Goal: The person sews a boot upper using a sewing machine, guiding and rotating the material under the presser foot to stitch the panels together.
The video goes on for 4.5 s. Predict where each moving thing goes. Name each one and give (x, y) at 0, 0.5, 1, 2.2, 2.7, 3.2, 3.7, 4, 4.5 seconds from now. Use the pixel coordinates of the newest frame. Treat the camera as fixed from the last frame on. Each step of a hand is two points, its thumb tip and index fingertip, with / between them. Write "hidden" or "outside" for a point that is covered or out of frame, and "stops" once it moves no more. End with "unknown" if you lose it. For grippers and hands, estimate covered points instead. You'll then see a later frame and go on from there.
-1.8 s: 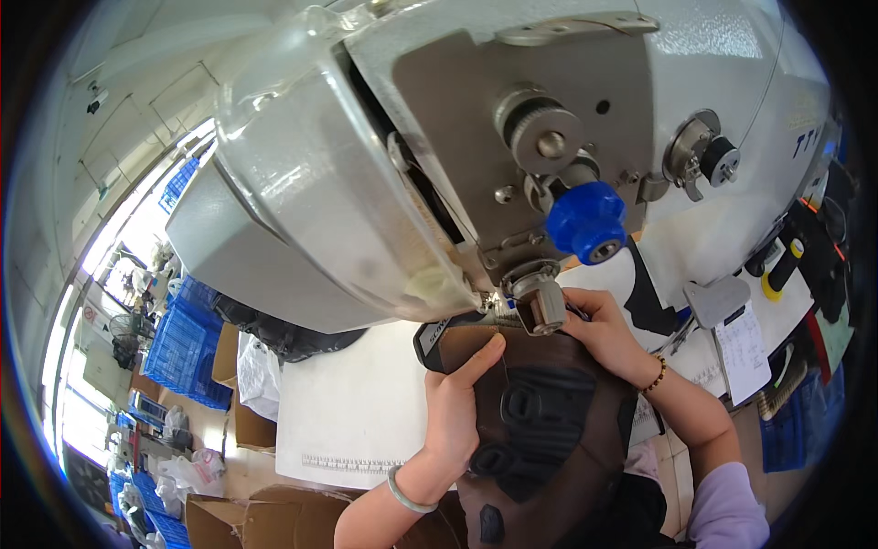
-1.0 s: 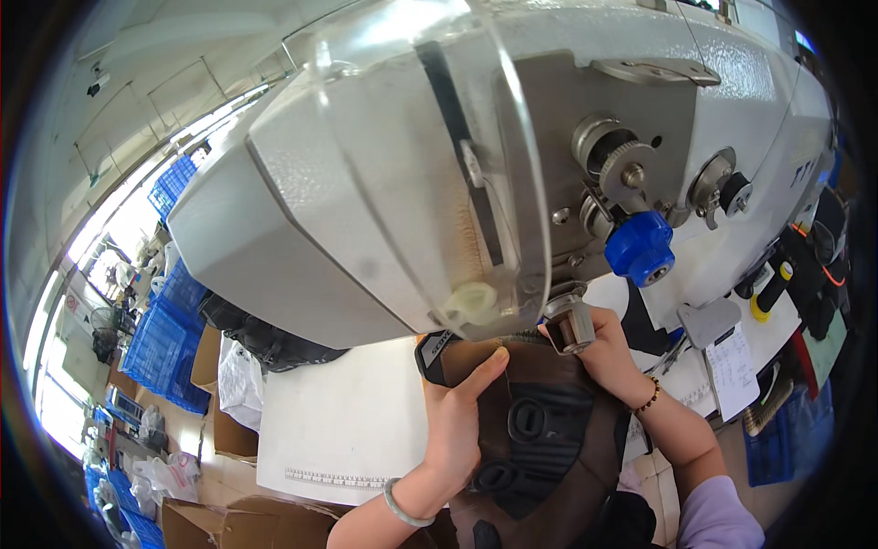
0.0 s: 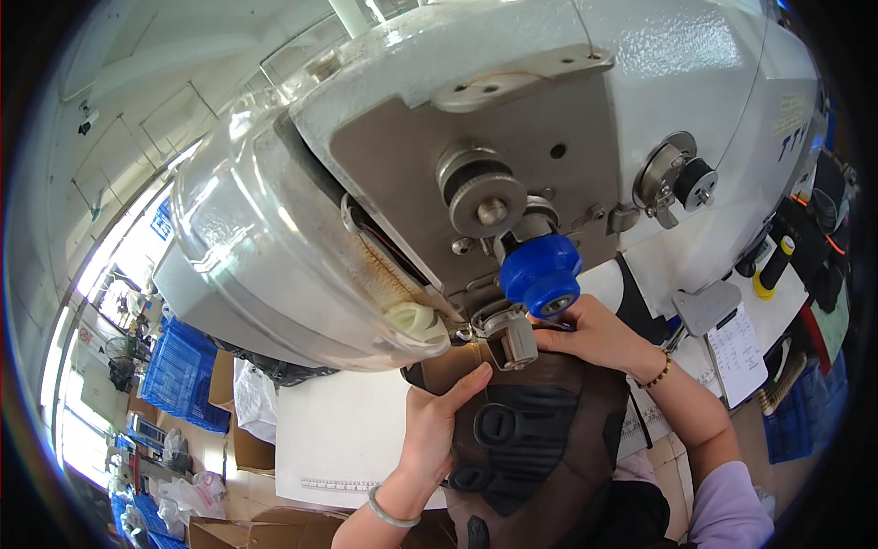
brown and black boot upper: (532, 445) (534, 446) (530, 445) (542, 440) (537, 436) (532, 436) (519, 441) (505, 442) (490, 444)
blue-handled thread snips: (554, 324) (555, 316) hidden hidden hidden hidden hidden hidden (549, 345)
left hand: (485, 369)/(483, 359) (484, 372)/(480, 359) (470, 365)/(479, 358) (487, 362)/(485, 346) (483, 357)/(486, 345) (479, 357)/(478, 337) (469, 351)/(468, 336) (464, 352)/(459, 340) (467, 349)/(457, 335)
right hand: (525, 340)/(534, 335) (537, 345)/(519, 326) (547, 339)/(529, 326) (538, 332)/(526, 323) (529, 333)/(527, 320) (528, 332)/(526, 315) (536, 335)/(532, 321) (548, 355)/(539, 326) (519, 362)/(513, 366)

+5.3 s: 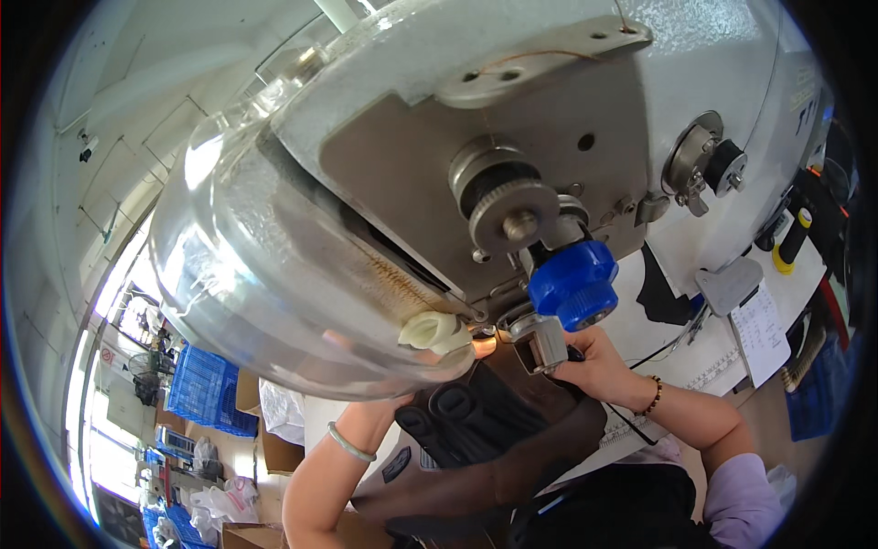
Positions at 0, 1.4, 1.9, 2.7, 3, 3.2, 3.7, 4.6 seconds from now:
brown and black boot upper: (487, 436) hidden (472, 414) (473, 410) (467, 417) (465, 415) (444, 451) (438, 470)
blue-handled thread snips: (573, 353) (642, 370) (667, 367) stops
right hand: (533, 366)/(533, 366) (649, 383)/(651, 362) (548, 430)/(542, 415) (544, 436)/(523, 413) (557, 473)/(525, 427) (552, 509)/(531, 481) (545, 522)/(547, 505) (548, 521)/(534, 520)

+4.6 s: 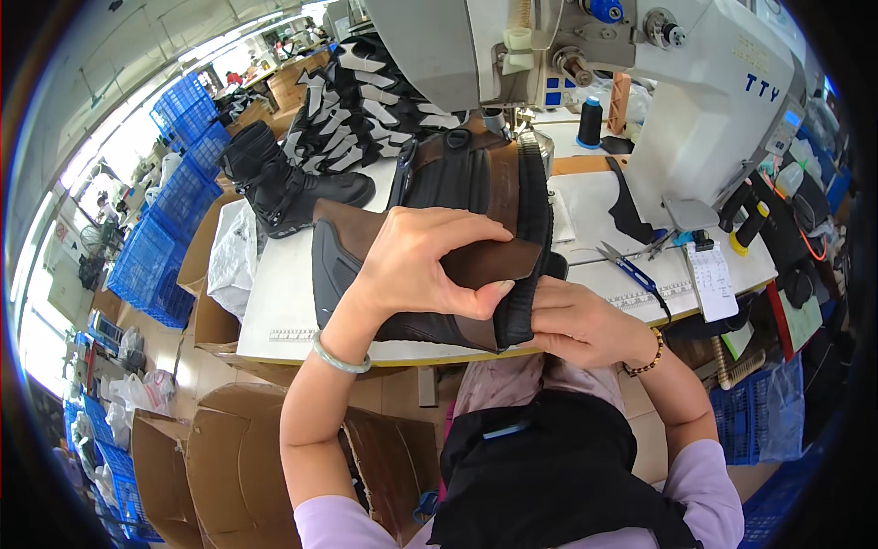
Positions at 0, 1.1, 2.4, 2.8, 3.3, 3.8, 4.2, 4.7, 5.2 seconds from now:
brown and black boot upper: (446, 233) (462, 222) stops
left hand: (497, 281)/(498, 237) (513, 206)/(506, 160) (518, 205)/(518, 169) (519, 203)/(513, 175) (516, 208)/(509, 164) (510, 201)/(519, 175) (510, 207)/(517, 177) (508, 197)/(516, 171) (505, 196)/(512, 176)
right hand: (534, 340)/(523, 330) (524, 207)/(511, 203) (523, 228)/(514, 222) (524, 227)/(516, 223) (521, 216)/(513, 212) (518, 222)/(509, 212) (521, 221)/(515, 206) (517, 219)/(511, 206) (517, 212)/(510, 201)

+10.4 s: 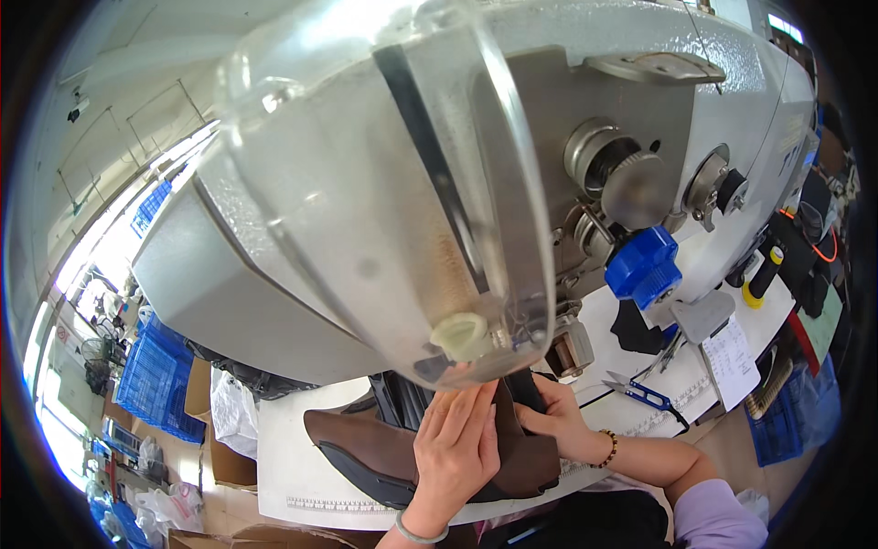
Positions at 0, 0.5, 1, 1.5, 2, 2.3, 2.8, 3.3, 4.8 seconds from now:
left hand: (483, 410)/(490, 381) (484, 403)/(490, 371) (484, 406)/(493, 380) (489, 418)/(488, 380) (488, 416)/(496, 380) (491, 419)/(498, 381) (499, 422)/(487, 378) (539, 465)/(491, 389) (531, 456)/(499, 398)
right hand: (509, 409)/(498, 390) (507, 402)/(497, 387) (509, 404)/(499, 385) (507, 399)/(498, 389) (510, 404)/(500, 387) (511, 405)/(500, 389) (507, 401)/(495, 385) (517, 419)/(500, 389) (514, 426)/(501, 389)

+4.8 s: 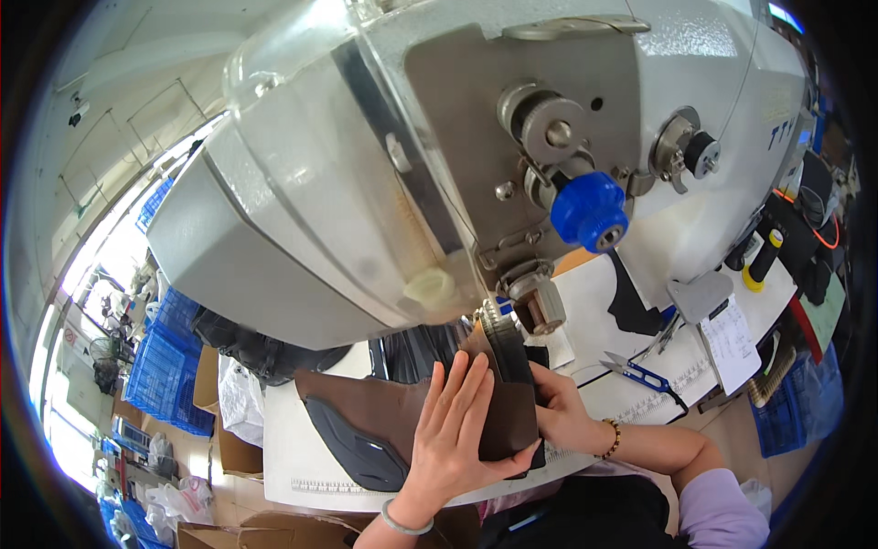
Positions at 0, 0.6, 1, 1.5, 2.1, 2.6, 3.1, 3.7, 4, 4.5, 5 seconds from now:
brown and black boot upper: (425, 406) (420, 407) (425, 406) (437, 400) (443, 402) (424, 404) (416, 406) (418, 403) (419, 403) (433, 403) (429, 404)
blue-handled thread snips: (638, 373) (638, 373) (638, 373) (627, 368) (545, 354) (519, 355) (511, 360) (502, 362) (503, 363) (517, 357) (521, 359)
left hand: (524, 435)/(490, 375) (524, 430)/(486, 369) (516, 427)/(487, 385) (496, 427)/(462, 414) (491, 428)/(458, 415) (502, 426)/(482, 412) (500, 430)/(488, 416) (489, 433)/(485, 416) (484, 432)/(482, 414) (474, 433)/(455, 426) (496, 433)/(485, 413)
right hand: (508, 405)/(495, 368) (506, 397)/(494, 364) (520, 411)/(511, 376) (636, 383)/(639, 367) (555, 384)/(554, 349) (542, 382)/(554, 360) (545, 385)/(553, 358) (543, 379)/(554, 363) (541, 377)/(555, 359) (544, 381)/(563, 360) (555, 383)/(552, 360)

